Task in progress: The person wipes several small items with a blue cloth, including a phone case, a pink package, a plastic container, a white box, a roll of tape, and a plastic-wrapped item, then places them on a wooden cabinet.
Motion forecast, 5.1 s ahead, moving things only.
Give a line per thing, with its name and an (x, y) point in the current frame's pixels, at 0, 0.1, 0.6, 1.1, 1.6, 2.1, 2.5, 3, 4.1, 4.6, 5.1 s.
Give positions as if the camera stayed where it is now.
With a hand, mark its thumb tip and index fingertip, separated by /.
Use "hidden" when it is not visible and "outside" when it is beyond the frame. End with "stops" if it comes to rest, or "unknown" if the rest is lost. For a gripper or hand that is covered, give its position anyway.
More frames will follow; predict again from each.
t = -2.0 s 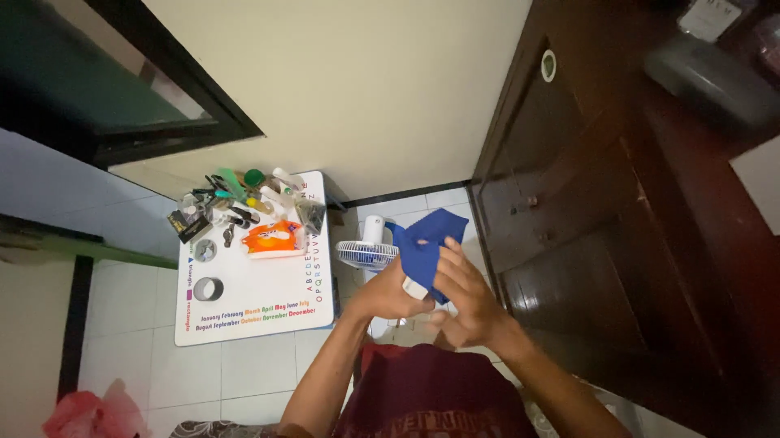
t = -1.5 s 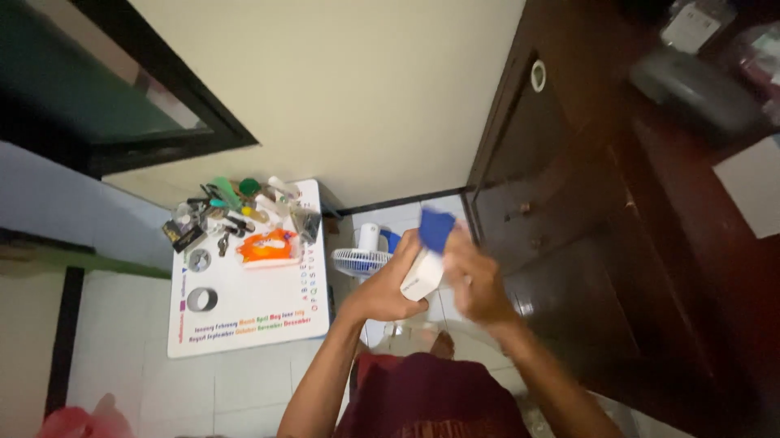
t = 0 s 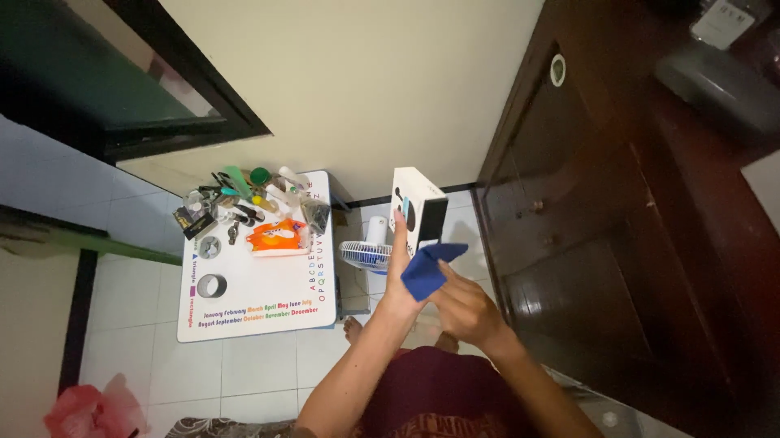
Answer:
blue cloth: (427, 270) (428, 278) (467, 249) (494, 280) (557, 310) (618, 285) (707, 285) outside outside outside outside
white earbuds box: (418, 209) (415, 210) (426, 246) (473, 234) (520, 225) (575, 228) (649, 204) outside outside outside outside
left hand: (399, 217)/(446, 218) (393, 211)/(426, 206) (372, 232)/(464, 209) (483, 248)/(507, 188) (522, 234)/(503, 181) (567, 222)/(555, 174) (600, 217)/(605, 181) (714, 92)/(757, 25) outside outside outside
right hand: (437, 289)/(420, 293) (442, 299)/(423, 298) (462, 277)/(449, 282) (509, 273)/(492, 252) (577, 279)/(559, 289) (582, 265)/(595, 246) (662, 247)/(751, 194) outside outside outside outside

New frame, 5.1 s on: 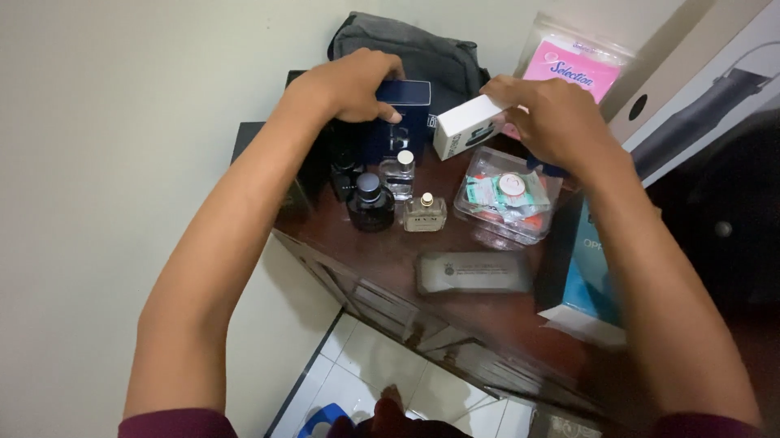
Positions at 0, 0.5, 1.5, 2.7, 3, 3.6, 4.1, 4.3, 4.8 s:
blue cloth: (547, 167) (536, 168) (516, 175) (498, 189) (544, 188) outside outside outside outside
white earbuds box: (470, 125) (461, 137) (436, 142) (416, 151) (417, 160) stops
navy blue perfume box: (401, 116) (403, 115) (408, 102) (408, 101) (409, 115) stops
left hand: (397, 118)/(399, 82) (398, 116)/(399, 83) (406, 105)/(403, 80) (397, 111)/(403, 59) (384, 74)/(370, 13) outside/(475, 413) outside outside outside
right hand: (505, 117)/(484, 100) (488, 124)/(470, 110) (459, 129)/(449, 122) (433, 166)/(442, 127) (474, 139)/(498, 128) outside outside outside outside

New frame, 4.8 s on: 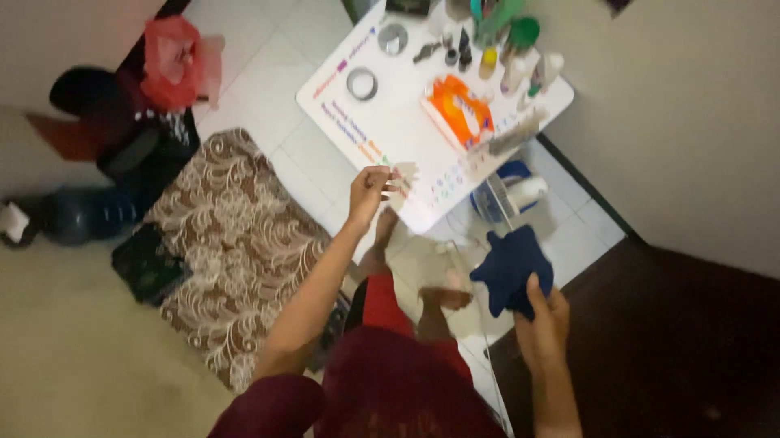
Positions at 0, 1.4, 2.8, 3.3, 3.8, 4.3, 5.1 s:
blue cloth: (513, 270) (433, 150) outside outside outside outside (531, 339)
roll of black tape: (362, 84) (418, 187) outside hidden hidden hidden hidden
left hand: (386, 174)/(388, 172) (422, 229)/(429, 168) outside unknown
right hand: (533, 277)/(524, 265) (449, 176)/(436, 158) outside outside outside outside (547, 359)/(543, 350)

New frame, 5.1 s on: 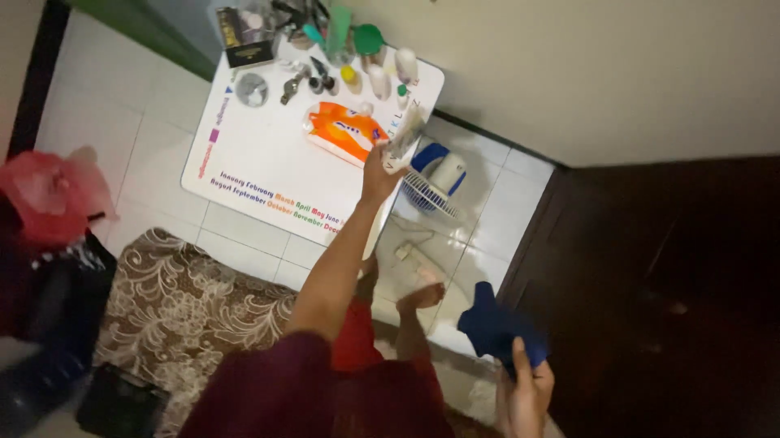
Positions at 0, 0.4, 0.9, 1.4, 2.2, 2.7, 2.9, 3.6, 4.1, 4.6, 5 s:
blue cloth: (500, 328) (494, 337) (495, 252) (534, 314) (597, 387) outside outside outside outside outside outside
plastic-wrapped gold trophy with black base: (405, 136) (406, 119) (437, 217) (536, 306) (615, 391) (576, 397) outside (627, 423) (616, 369) (636, 375) (676, 428)
left hand: (409, 167)/(390, 143) (410, 125)/(407, 125) (434, 193)/(410, 187) (526, 314)/(484, 269) (599, 366)/(575, 297) (597, 353)/(627, 361) (617, 396)/(651, 386) (612, 403)/(697, 360) (618, 331)/(655, 342) (618, 329)/(655, 326) (660, 393)/(710, 373)
right hand: (520, 343)/(515, 331) (513, 347)/(505, 342) (487, 288)/(489, 295) (493, 360)/(495, 340) (594, 431)/(579, 421) outside outside outside outside outside outside/(672, 432)

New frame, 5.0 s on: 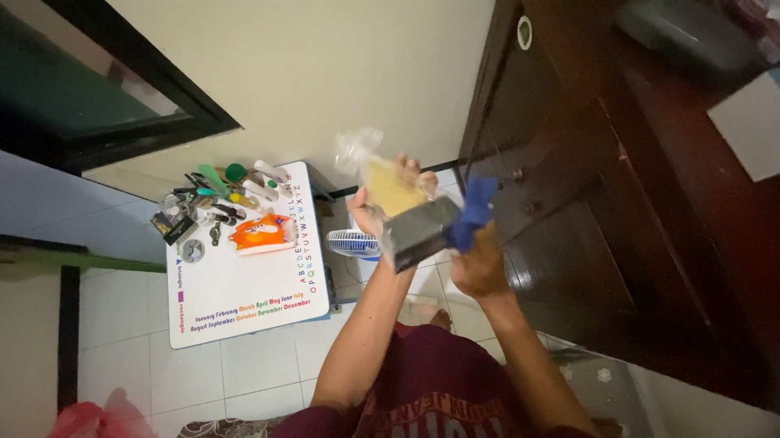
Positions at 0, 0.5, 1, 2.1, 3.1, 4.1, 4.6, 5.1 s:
blue cloth: (473, 213) (479, 248) (495, 228) (557, 338) outside (547, 279) (318, 312) (195, 393)
plastic-wrapped gold trophy with black base: (401, 204) (450, 186) (425, 226) (508, 179) outside outside hidden hidden
left hand: (366, 191)/(394, 166) (438, 188)/(431, 159) (414, 261)/(449, 165) (495, 198)/(540, 118) outside (535, 317)/(538, 263) (289, 318)/(293, 322) (188, 368)/(194, 368)
right hand: (454, 242)/(449, 221) (457, 270)/(469, 262) (492, 254)/(495, 229) (561, 332)/(560, 313) outside (569, 245)/(539, 261) (332, 275)/(343, 301) (174, 417)/(198, 390)

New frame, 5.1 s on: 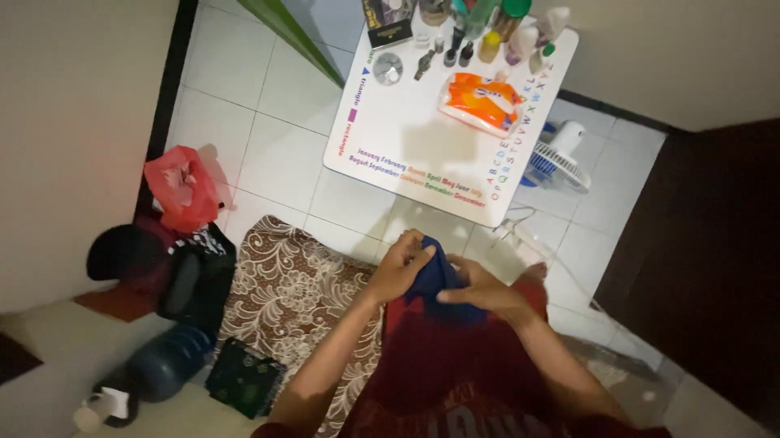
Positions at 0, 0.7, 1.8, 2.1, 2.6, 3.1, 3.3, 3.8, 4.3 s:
blue cloth: (436, 277) (521, 184) (486, 223) (488, 179) (392, 202) (402, 178) (346, 187) (483, 191) (514, 176)
left hand: (436, 247)/(430, 244) (375, 194)/(377, 194) (265, 192)/(266, 197) (289, 176)/(291, 182) (321, 148)/(321, 148) (338, 179)/(339, 177) (350, 173)/(353, 172) (372, 198)/(374, 193) (412, 245)/(409, 241)
right hand: (426, 298)/(428, 270) (513, 185)/(509, 189) (464, 230)/(470, 228) (461, 179)/(483, 182) (413, 192)/(418, 198) (389, 190)/(410, 179) (348, 190)/(344, 197) (491, 191)/(492, 185) (471, 245)/(470, 243)

